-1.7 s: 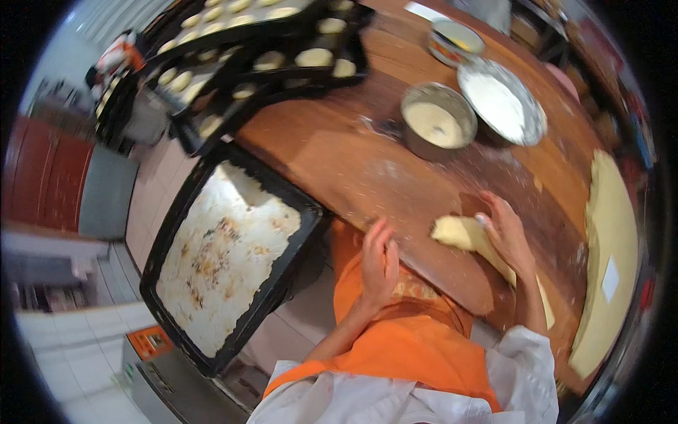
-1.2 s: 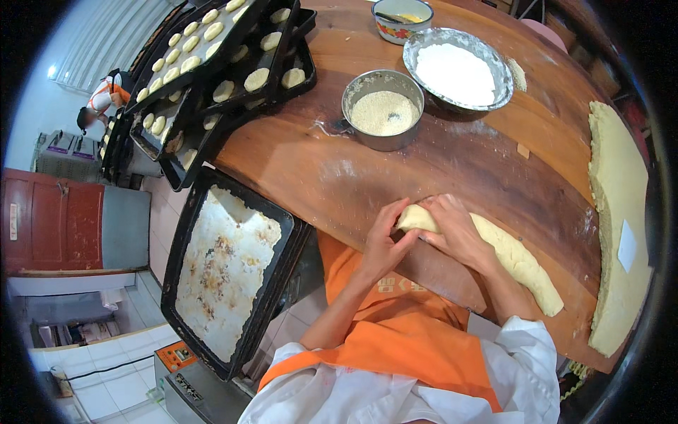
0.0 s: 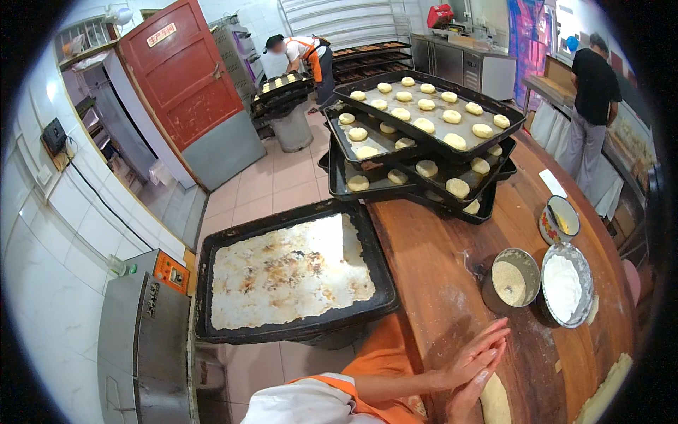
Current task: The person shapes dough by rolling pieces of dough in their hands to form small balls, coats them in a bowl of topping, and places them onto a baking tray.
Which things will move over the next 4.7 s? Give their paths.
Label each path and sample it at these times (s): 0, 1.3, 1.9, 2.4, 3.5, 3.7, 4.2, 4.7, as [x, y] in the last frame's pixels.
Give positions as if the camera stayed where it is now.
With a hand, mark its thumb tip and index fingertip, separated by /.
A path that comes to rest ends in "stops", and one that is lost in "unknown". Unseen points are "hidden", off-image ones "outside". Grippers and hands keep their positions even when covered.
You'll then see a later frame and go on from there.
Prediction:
small round dough ball: hidden [520, 278] [530, 272] [499, 323] [360, 312] [340, 312] [318, 310] [331, 290]
left hand: [491, 350]/[506, 330] [513, 284]/[520, 266] [525, 265]/[526, 264] [499, 303]/[506, 309] [365, 312]/[366, 300] [343, 311]/[342, 301] [317, 307]/[318, 300] [332, 289]/[330, 281]
right hand: [491, 368]/[504, 343] [511, 383]/[519, 368] [510, 392]/[510, 384] [478, 353]/[487, 362] [420, 297]/[427, 303] [409, 279]/[416, 284] stops

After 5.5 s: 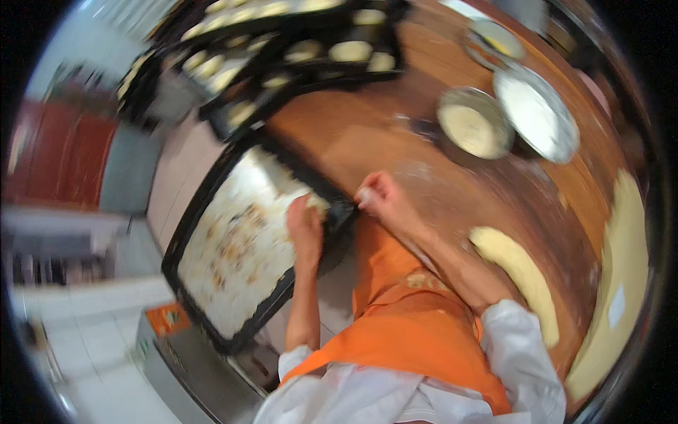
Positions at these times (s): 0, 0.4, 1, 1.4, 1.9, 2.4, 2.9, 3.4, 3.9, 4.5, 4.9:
long pale yellow dough log: [524, 273] [544, 280] [546, 288] [538, 289] stops
small round dough ball: hidden hidden [492, 250] [495, 243] [496, 266] [502, 253] [472, 122] [491, 134] [495, 217] [346, 191] [284, 181]
left hand: [313, 209]/[307, 198] [471, 250]/[479, 226] [500, 252]/[500, 239] [497, 225]/[501, 220] [496, 251]/[499, 224] [502, 270]/[509, 239] [473, 127]/[475, 111] [483, 131]/[487, 122] [491, 193]/[503, 202] [347, 196]/[340, 173] [282, 182]/[271, 174]
right hand: [364, 192]/[366, 188] [489, 266]/[503, 233] [485, 261]/[500, 234] [503, 261]/[518, 214] [510, 253]/[510, 213] [526, 231]/[505, 208] [531, 237]/[515, 218] [538, 242]/[530, 229] [481, 247]/[491, 253] [504, 231]/[506, 235] [509, 223]/[504, 227]

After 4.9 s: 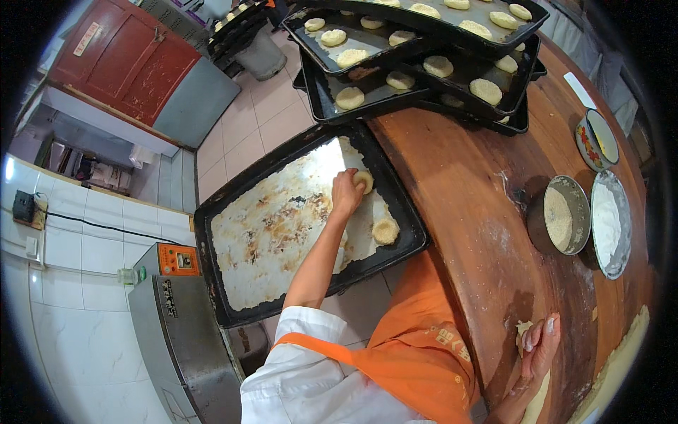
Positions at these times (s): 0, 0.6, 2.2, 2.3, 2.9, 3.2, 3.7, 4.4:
long pale yellow dough log: [539, 390] [545, 372] [544, 387] stops
small round dough ball: hidden hidden [553, 346] [553, 346] [572, 228] [552, 208] [558, 272] [566, 306]
left hand: [360, 182]/[353, 169] [450, 241]/[453, 225] [550, 336]/[565, 303] [549, 345]/[566, 312] [569, 242]/[579, 221] [556, 211]/[557, 199] [569, 248]/[574, 257] [553, 280]/[564, 279]
right hand: [553, 316]/[547, 318] [520, 352]/[541, 334] [560, 334]/[559, 301] [561, 332]/[558, 300] [568, 345]/[570, 322] [553, 348]/[553, 332] [554, 344]/[553, 340] [553, 307]/[540, 315]

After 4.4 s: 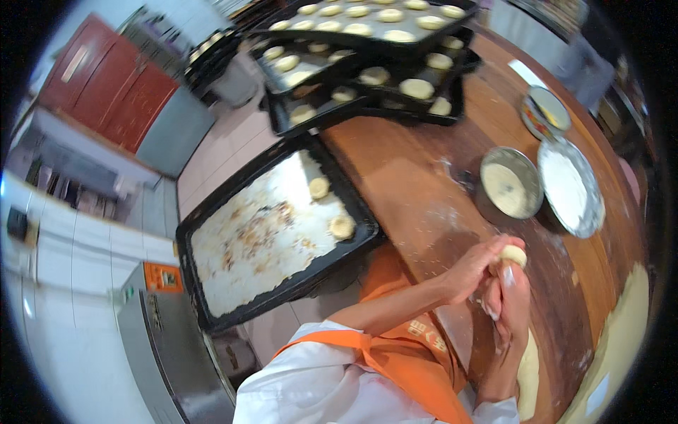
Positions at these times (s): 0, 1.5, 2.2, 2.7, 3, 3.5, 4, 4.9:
long pale yellow dough log: [529, 369] [526, 353] [532, 357] [532, 366] [527, 358] stops
small round dough ball: [513, 257] [296, 160] stops
small round dough ball: hidden hidden hidden [502, 318] [508, 314] [505, 315] [496, 308] [510, 175]
left hand: [499, 240]/[514, 239] [471, 283]/[474, 257] [508, 326]/[520, 299] [513, 324]/[523, 312] [519, 305]/[524, 305] [507, 313]/[517, 284] [502, 318]/[519, 290] [520, 180]/[519, 168]
right hand: [504, 265]/[495, 278] [495, 292]/[508, 267] [509, 335]/[531, 307] [495, 334]/[517, 301] [533, 316]/[549, 283] [529, 302]/[537, 270] [541, 291]/[528, 261] [538, 307]/[534, 298]

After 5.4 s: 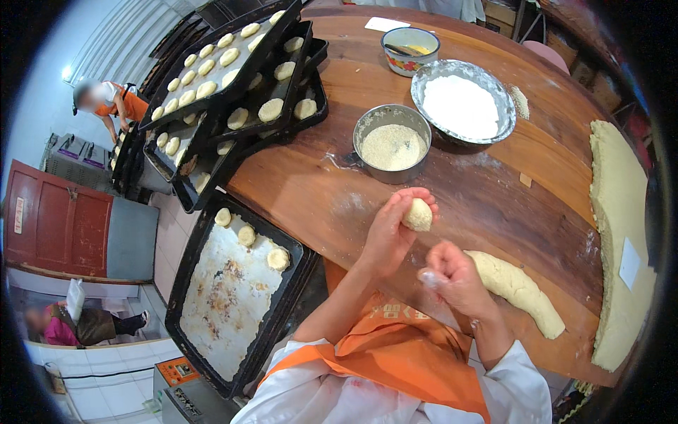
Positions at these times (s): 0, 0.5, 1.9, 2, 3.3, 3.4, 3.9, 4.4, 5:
small round dough ball: [416, 214] [410, 228] [259, 294] stops
small round dough ball: hidden hidden hidden hidden [451, 259] [432, 260] [439, 249] [409, 153] [414, 199]
left hand: [408, 194]/[424, 193] [398, 215]/[412, 202] [467, 269]/[472, 244] [473, 265]/[473, 243] [453, 255]/[458, 213] [439, 244]/[436, 201] [441, 266]/[442, 235] [406, 161]/[410, 145] [405, 177]/[422, 177]
right hand: [423, 268]/[437, 269] [408, 251]/[417, 259] [475, 281]/[486, 254] [475, 283]/[485, 255] [482, 234]/[477, 188] [463, 237]/[453, 200] [470, 236]/[446, 216] [472, 244]/[462, 228] [455, 253]/[457, 256]

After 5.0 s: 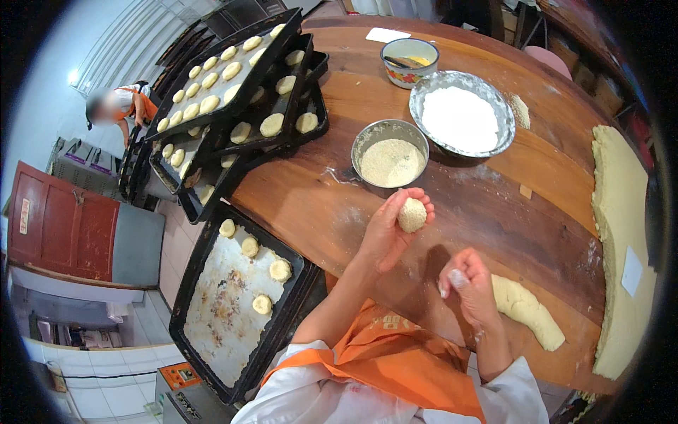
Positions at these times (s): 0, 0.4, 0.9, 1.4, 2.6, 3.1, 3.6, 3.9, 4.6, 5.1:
long pale yellow dough log: [519, 303] [519, 303] [519, 303] [519, 303] [481, 262] [435, 267] [438, 267] [438, 268] [436, 273] [436, 273]
small round dough ball: [411, 214] [421, 233] [310, 244] [242, 277] [235, 277] stops
small round dough ball: hidden hidden hidden hidden hidden hidden [375, 258] [346, 239] [418, 272] [429, 252]
left hand: [402, 192]/[419, 192] [404, 217]/[432, 219] [312, 247]/[305, 232] [240, 276]/[233, 273] [472, 278]/[481, 250] [370, 271]/[363, 241] [388, 258]/[379, 242] [359, 237]/[361, 233] [408, 280]/[415, 236] [428, 262]/[431, 228]
right hand: [450, 268]/[453, 271] [411, 254]/[419, 262] [460, 232]/[459, 240] [460, 238]/[459, 243] [511, 296]/[516, 275] [390, 280]/[388, 245] [381, 269]/[377, 240] [378, 267]/[377, 229] [449, 241]/[435, 199] [464, 232]/[436, 212]

